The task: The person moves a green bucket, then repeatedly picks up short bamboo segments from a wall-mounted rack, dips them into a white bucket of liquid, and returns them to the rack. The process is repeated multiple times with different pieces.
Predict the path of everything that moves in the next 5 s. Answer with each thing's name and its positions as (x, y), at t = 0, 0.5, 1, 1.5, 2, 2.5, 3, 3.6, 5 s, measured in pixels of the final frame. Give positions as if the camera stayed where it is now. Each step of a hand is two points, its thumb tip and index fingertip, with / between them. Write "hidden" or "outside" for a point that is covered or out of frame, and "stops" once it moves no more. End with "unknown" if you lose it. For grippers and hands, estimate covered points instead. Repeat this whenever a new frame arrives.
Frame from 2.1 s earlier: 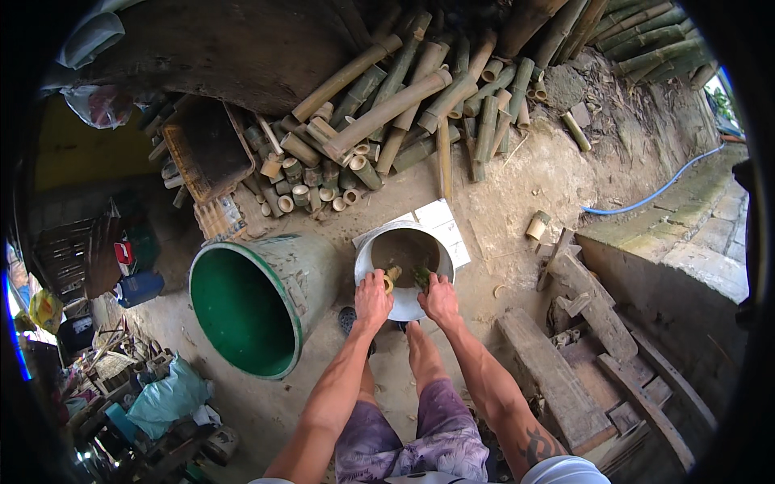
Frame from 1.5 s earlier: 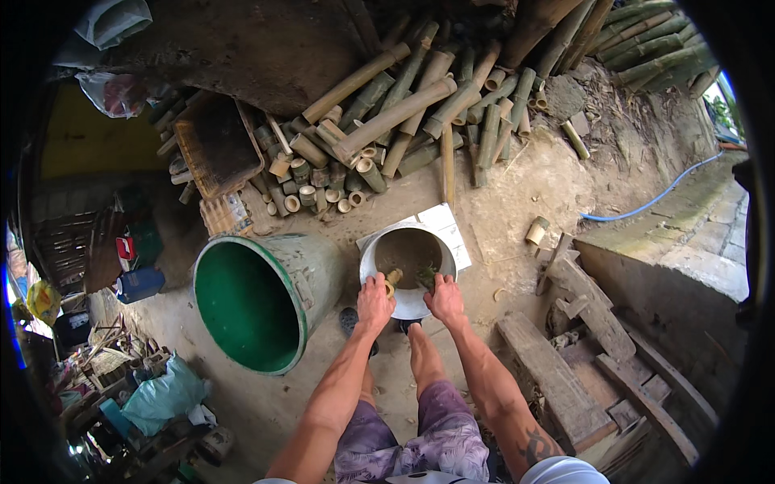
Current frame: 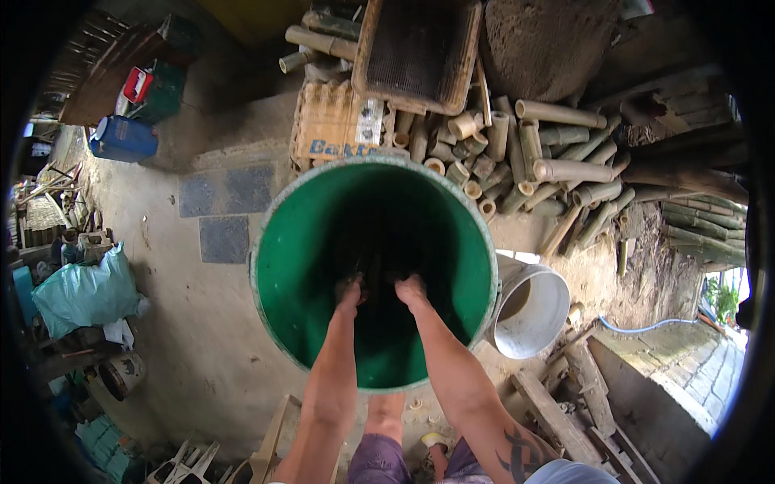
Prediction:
left hand: (358, 277)/(355, 274) (344, 303)/(348, 293) (509, 300)/(512, 285) unknown
right hand: (392, 278)/(405, 276) (466, 357)/(468, 344) outside unknown

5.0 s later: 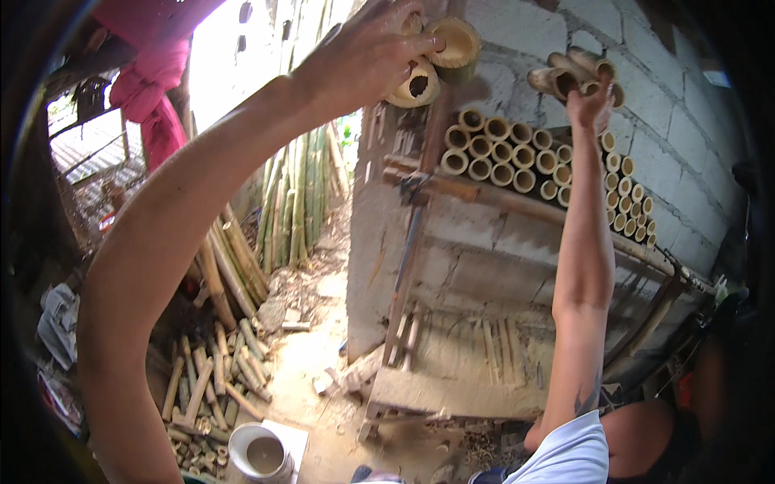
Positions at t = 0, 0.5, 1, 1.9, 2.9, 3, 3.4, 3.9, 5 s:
bunch of green and brown bamboo segments: (575, 77) (378, 298) (240, 426) (281, 465) (295, 469) (296, 471) hidden hidden (291, 467)
small bunch of green bamboo segments: (430, 58) (191, 326) (181, 466) outside stops
left hand: (414, 75)/(438, 41) (167, 333)/(174, 319) (182, 472)/(179, 461) outside outside stops

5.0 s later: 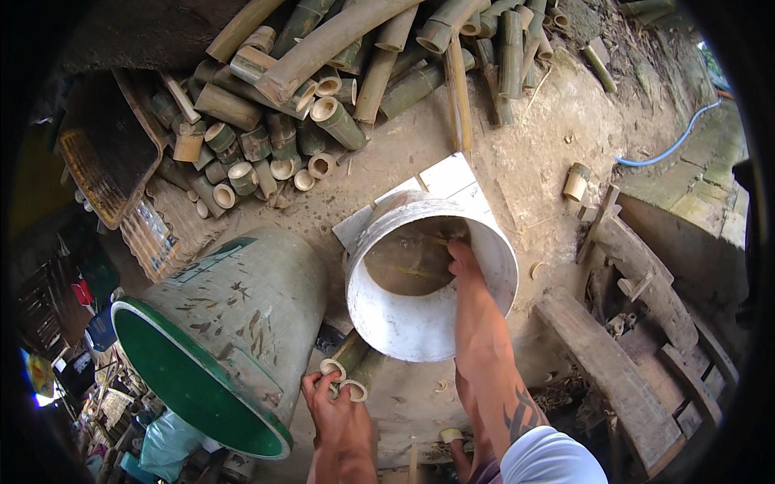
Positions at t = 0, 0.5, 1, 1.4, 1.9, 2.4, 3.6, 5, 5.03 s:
bunch of green and brown bamboo segments: (418, 257) (421, 258) (425, 261) (430, 263) (440, 308) (452, 321) (450, 303) (263, 478) (250, 471)
small bunch of green bamboo segments: (354, 365) (352, 362) (352, 380) (360, 424) (334, 450) (369, 360) (392, 288) stops
left hand: (347, 389)/(338, 375) (347, 388)/(336, 374) (346, 411)/(335, 397) (354, 449)/(342, 438) (324, 466)/(303, 452) (348, 387)/(327, 370) (374, 314)/(365, 299) (250, 423)/(245, 417) (250, 421)/(246, 416)
right hand: (447, 240)/(448, 236) (449, 236)/(450, 223) (443, 239)/(448, 229) (438, 282)/(458, 251) (419, 333)/(422, 293) (435, 349)/(436, 313) (435, 337)/(428, 301) outside outside

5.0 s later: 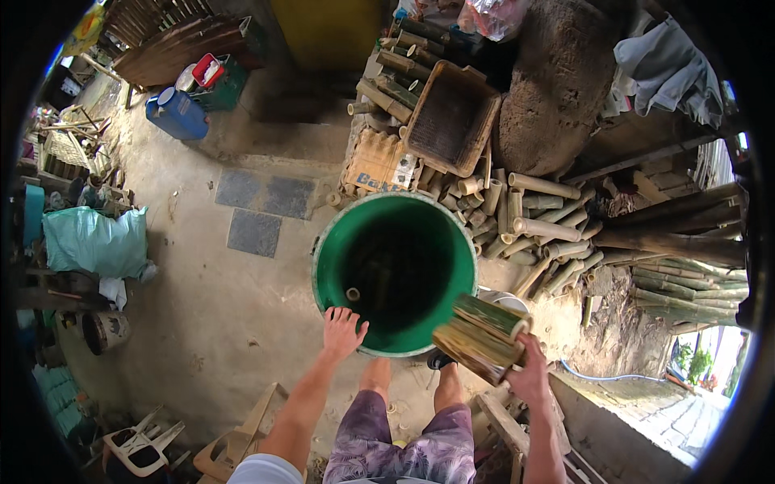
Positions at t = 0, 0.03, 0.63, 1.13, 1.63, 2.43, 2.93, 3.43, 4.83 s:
bunch of green and brown bamboo segments: (481, 336) (469, 332) (392, 277) hidden hidden hidden hidden hidden hidden
small bunch of green bamboo segments: (481, 319) (481, 319) (481, 319) (481, 319) (463, 319) hidden hidden hidden hidden
left hand: (366, 324)/(357, 318) (366, 323)/(357, 318) (359, 324)/(355, 320) (368, 313)/(370, 303) (459, 316)/(447, 299) (430, 317)/(411, 304) (432, 318)/(414, 306) (438, 318)/(423, 304) (450, 320)/(438, 302)
right hand: (506, 364)/(517, 335) (495, 359)/(505, 330) (382, 290)/(391, 275) (472, 330)/(478, 322) (456, 321)/(466, 312) (461, 319)/(462, 317) (462, 309)/(466, 307) (459, 307)/(462, 295) (460, 313)/(467, 300)

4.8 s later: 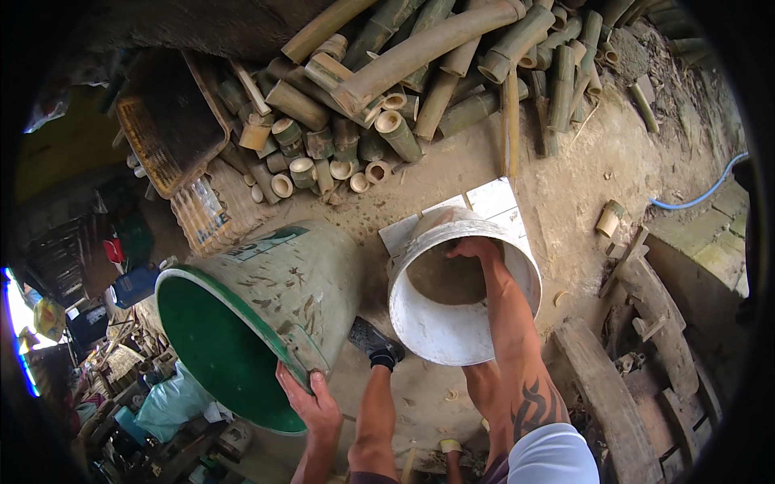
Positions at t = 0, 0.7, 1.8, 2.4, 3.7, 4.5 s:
small bunch of green bamboo segments: hidden hidden (457, 325) (439, 337) hidden hidden
left hand: (315, 373)/(283, 357) (318, 370)/(288, 355) (336, 358)/(309, 340) (276, 370)/(266, 350) (285, 391)/(263, 372) (358, 387)/(329, 349)
right hand: (446, 255)/(448, 227) (446, 248)/(443, 231) (438, 344)/(450, 323) (425, 361)/(436, 338) (281, 395)/(277, 367) unknown

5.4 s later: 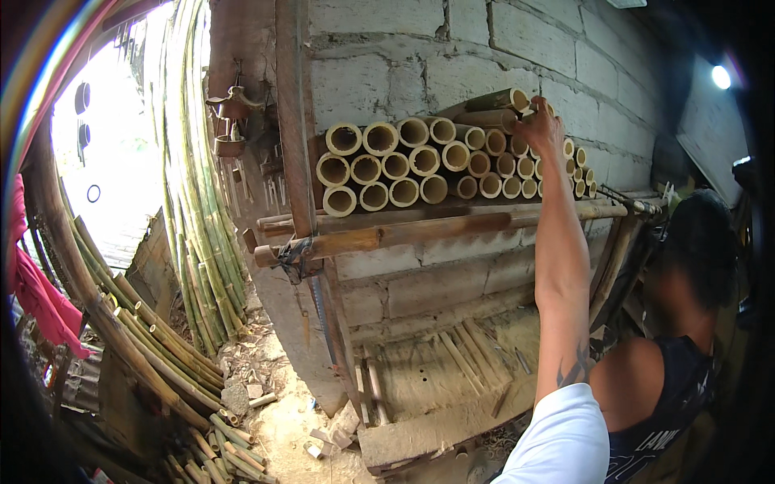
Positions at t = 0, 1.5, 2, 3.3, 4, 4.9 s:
bunch of olive and tan bamboo segments: (505, 111) (328, 460) outside outside stops
right hand: (514, 123)/(534, 96) (383, 446)/(361, 434) outside outside stops

